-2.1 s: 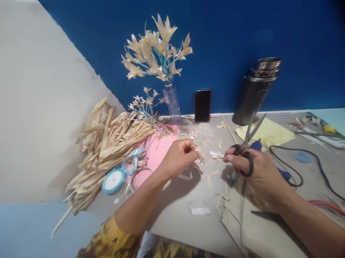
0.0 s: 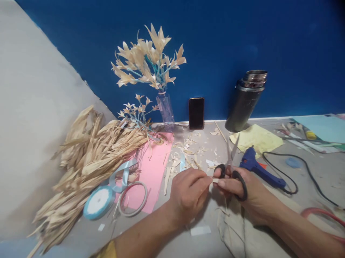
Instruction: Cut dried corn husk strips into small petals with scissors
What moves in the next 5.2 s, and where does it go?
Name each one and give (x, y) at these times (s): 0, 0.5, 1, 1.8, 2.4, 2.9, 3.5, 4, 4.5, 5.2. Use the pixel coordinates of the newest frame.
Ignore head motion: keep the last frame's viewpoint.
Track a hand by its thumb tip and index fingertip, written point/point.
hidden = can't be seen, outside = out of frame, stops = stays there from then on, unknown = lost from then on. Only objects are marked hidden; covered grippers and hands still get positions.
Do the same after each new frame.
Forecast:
black-handled scissors: (230, 166) (232, 170) (241, 162) (236, 168) (239, 166) (240, 163) (214, 189) (213, 190) (213, 191) (243, 166)
narrow corn husk strip: (215, 181) (215, 183) (217, 185) (217, 188) (219, 184) (214, 177) (196, 176) (197, 176) (195, 177) (216, 180)
left hand: (208, 185)/(217, 185) (218, 181)/(210, 185) (215, 185)/(210, 186) (218, 188)/(212, 190) (216, 185)/(210, 186) (211, 177)/(206, 181) (195, 174)/(192, 176) (196, 175)/(191, 175) (193, 176)/(191, 174) (213, 183)/(208, 182)
right hand: (216, 178)/(216, 177) (214, 184)/(217, 179) (230, 179)/(221, 176) (215, 189)/(218, 183) (223, 183)/(219, 180) (217, 177)/(220, 174) (217, 219)/(218, 220) (212, 216)/(225, 220) (213, 219)/(231, 220) (219, 182)/(221, 178)

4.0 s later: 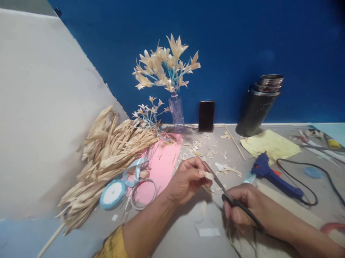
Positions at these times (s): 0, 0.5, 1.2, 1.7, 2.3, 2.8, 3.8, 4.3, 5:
black-handled scissors: (224, 191) (223, 193) (256, 170) (234, 173) (219, 183) (220, 183) (219, 181) (220, 182) (246, 176)
narrow corn husk strip: (208, 176) (206, 177) (227, 182) (217, 172) (211, 168) (211, 167) (210, 168) (210, 167) (222, 181)
left hand: (208, 174)/(202, 175) (205, 176)/(202, 174) (225, 183)/(219, 183) (219, 176)/(213, 176) (214, 171)/(209, 173) (214, 172)/(209, 171) (213, 173)/(209, 170) (212, 171)/(208, 170) (229, 186)/(219, 185)
right hand: (223, 215)/(235, 222) (224, 219)/(242, 223) (231, 183)/(233, 180) (225, 178)/(222, 189) (213, 198)/(223, 216) (210, 201)/(225, 215) (212, 200)/(229, 214) (211, 200)/(227, 215) (221, 189)/(226, 185)

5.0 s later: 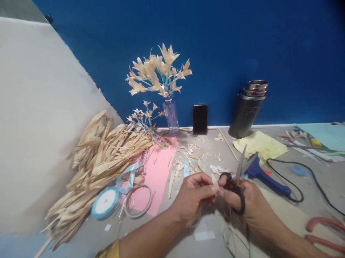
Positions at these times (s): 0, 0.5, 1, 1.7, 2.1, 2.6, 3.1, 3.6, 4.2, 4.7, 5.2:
black-handled scissors: (237, 178) (215, 187) (211, 187) (239, 177) (237, 175) (214, 185) (213, 185) (216, 184) (232, 174) (237, 174) (245, 169)
narrow corn husk strip: (215, 183) (198, 166) (198, 168) (211, 180) (214, 188) (204, 172) (204, 173) (207, 175) (209, 180) (222, 192) (222, 193)
left hand: (221, 188)/(212, 187) (201, 169)/(196, 173) (198, 167)/(195, 172) (214, 183)/(207, 182) (219, 190)/(214, 191) (207, 175)/(201, 178) (208, 177)/(202, 179) (210, 177)/(204, 179) (213, 181)/(207, 182) (224, 192)/(215, 192) (217, 194)/(222, 194)
right hand: (214, 192)/(220, 187) (208, 198)/(214, 211) (203, 207)/(221, 218) (216, 185)/(221, 184) (219, 189)/(224, 185) (205, 200)/(217, 215) (205, 201)/(221, 216) (208, 199)/(218, 209) (214, 187)/(218, 187) (216, 192)/(222, 185) (223, 191)/(228, 190)

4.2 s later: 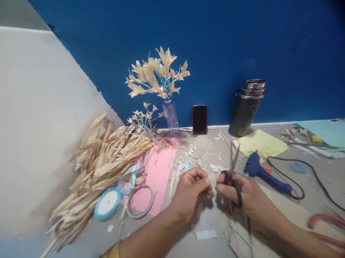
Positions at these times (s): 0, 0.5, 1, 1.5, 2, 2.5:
black-handled scissors: (232, 172) (237, 173) (244, 167) (244, 167) (243, 163) (229, 165)
narrow corn husk strip: (209, 179) (222, 190) (222, 191) (222, 190) (211, 159) (215, 129)
left hand: (213, 179)/(207, 181) (224, 190)/(216, 191) (217, 192)/(222, 193) (212, 186)/(220, 190) (215, 157)/(207, 163) (215, 130)/(216, 130)
right hand: (214, 185)/(218, 185) (216, 190)/(222, 183) (223, 189)/(228, 188) (224, 189)/(230, 188) (227, 179)/(228, 177) (222, 187)/(225, 182)

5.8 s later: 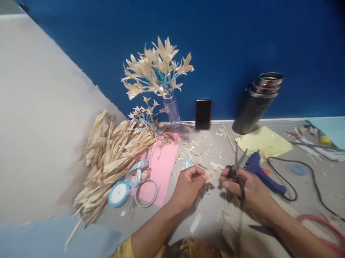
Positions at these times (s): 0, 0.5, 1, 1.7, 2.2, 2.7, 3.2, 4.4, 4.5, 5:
black-handled scissors: (237, 169) (241, 170) (237, 170) (230, 172) (215, 185) (215, 186) (242, 176) (235, 174) (233, 175) (237, 177)
wide corn husk piece: (209, 176) (221, 184) (221, 187) (215, 179) (205, 172) (205, 174) (218, 183) (227, 204) (230, 204) (227, 200)
left hand: (207, 176)/(205, 180) (218, 183)/(214, 185) (217, 183)/(213, 186) (212, 178)/(209, 180) (206, 170)/(202, 173) (206, 173)/(202, 175) (218, 184)/(213, 185) (228, 204)/(223, 205) (233, 209)/(224, 208) (232, 206)/(221, 205)
right hand: (222, 181)/(223, 176) (224, 182)/(227, 177) (222, 182)/(224, 179) (218, 187)/(222, 187) (211, 204)/(221, 208) (213, 202)/(229, 213) (221, 185)/(223, 181) (225, 199)/(224, 190) (230, 200)/(227, 192) (223, 203)/(225, 194)

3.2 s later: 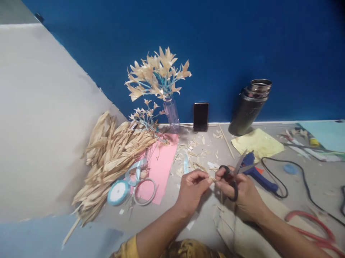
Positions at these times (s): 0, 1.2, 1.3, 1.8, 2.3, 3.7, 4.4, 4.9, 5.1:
black-handled scissors: (236, 173) (229, 171) (227, 172) (230, 174) (232, 173) (236, 173) (235, 174) (233, 176) (246, 171)
wide corn husk piece: (213, 180) (221, 200) (224, 198) (221, 195) (219, 191) (221, 198) (216, 195) (217, 195) (210, 184)
left hand: (213, 180)/(209, 182) (222, 199)/(217, 201) (226, 202)/(218, 202) (225, 199)/(216, 200) (222, 195)/(213, 197) (216, 198)/(214, 198) (201, 190)/(202, 194) (220, 195)/(213, 198) (207, 185)/(205, 186)
right hand: (216, 181)/(218, 178) (219, 194)/(219, 187) (224, 194)/(221, 188) (217, 197)/(219, 190) (219, 198)/(219, 187) (222, 196)/(224, 193) (218, 196)/(222, 190) (216, 200)/(220, 192) (234, 195)/(232, 190)

